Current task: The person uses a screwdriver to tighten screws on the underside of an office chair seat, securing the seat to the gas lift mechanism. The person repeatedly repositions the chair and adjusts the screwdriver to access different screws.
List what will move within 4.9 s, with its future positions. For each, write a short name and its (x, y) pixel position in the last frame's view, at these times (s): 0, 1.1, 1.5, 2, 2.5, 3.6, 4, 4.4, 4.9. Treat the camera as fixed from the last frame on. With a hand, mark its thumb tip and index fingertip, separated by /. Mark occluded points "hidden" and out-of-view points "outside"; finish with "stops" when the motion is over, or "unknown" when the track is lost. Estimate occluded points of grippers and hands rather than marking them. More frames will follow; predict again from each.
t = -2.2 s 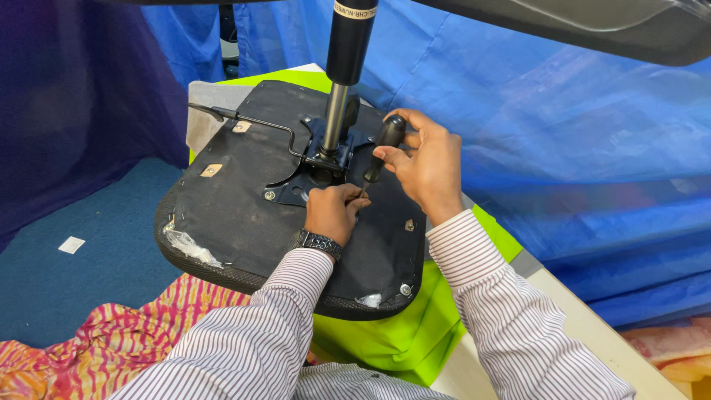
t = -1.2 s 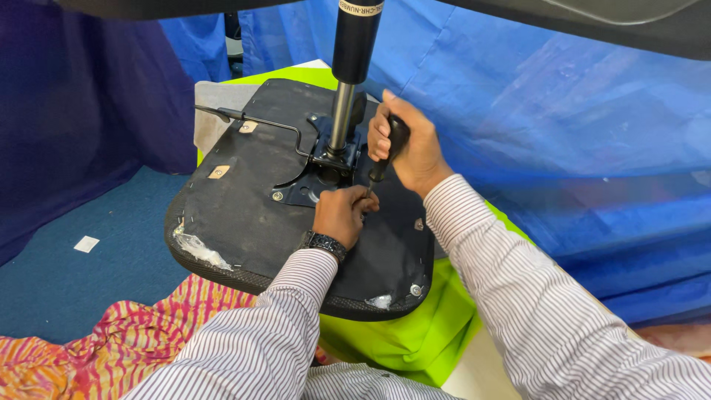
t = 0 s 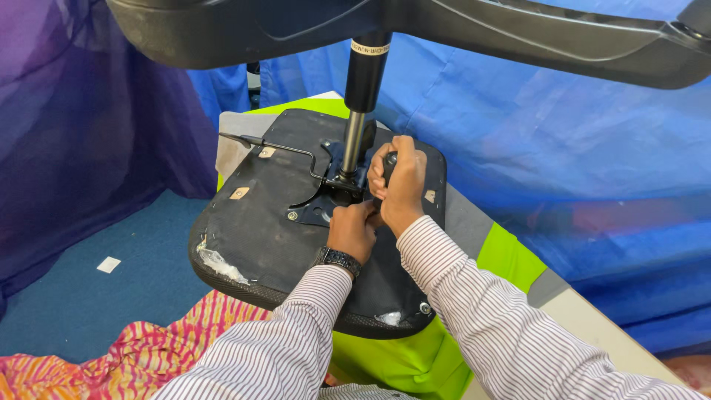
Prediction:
black-handled screwdriver: (383, 187) (386, 190) (386, 186) (385, 188) (388, 191) (390, 194) stops
right hand: (397, 133)/(387, 166) (390, 131)/(401, 164) (387, 130)/(388, 162) (381, 140)/(395, 163) (383, 137)/(405, 160) (395, 127)/(405, 163) (405, 139)/(415, 166) (394, 138)/(410, 167) (405, 141)/(414, 169)

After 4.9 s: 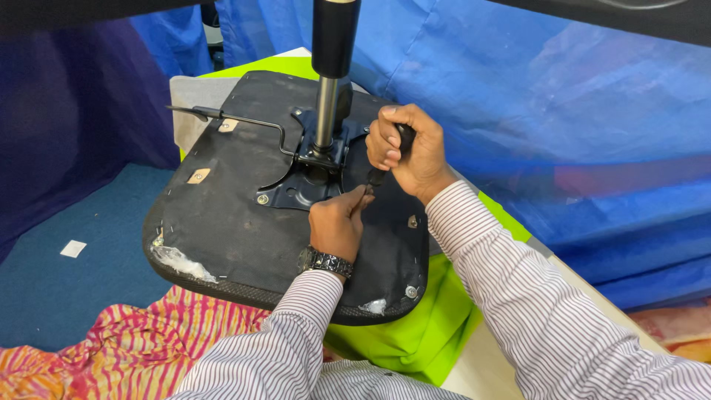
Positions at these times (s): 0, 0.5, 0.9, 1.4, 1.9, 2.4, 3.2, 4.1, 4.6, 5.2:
right hand: (392, 103)/(403, 137) (381, 100)/(397, 133) (381, 104)/(393, 139) (399, 111)/(405, 145) (390, 100)/(405, 141) (402, 100)/(409, 139) (412, 106)/(413, 142) (389, 86)/(413, 129) (413, 86)/(409, 125) (378, 88)/(401, 126)

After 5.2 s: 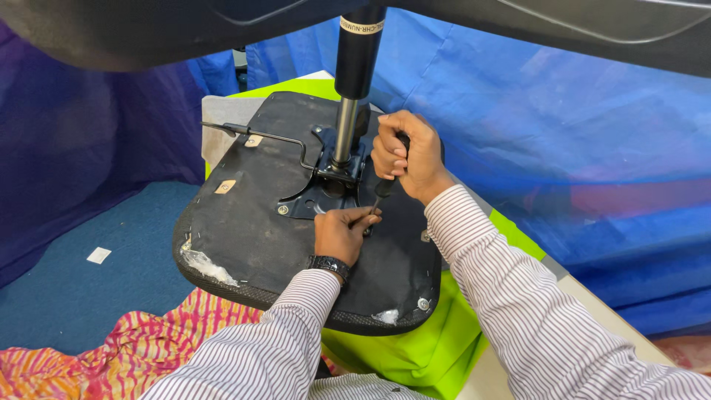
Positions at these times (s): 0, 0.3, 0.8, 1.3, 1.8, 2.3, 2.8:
right hand: (389, 113)/(411, 147) (412, 116)/(416, 150) (394, 112)/(414, 148) (401, 117)/(406, 152) (395, 116)/(417, 149) (412, 126)/(419, 157) (407, 128)/(420, 162)

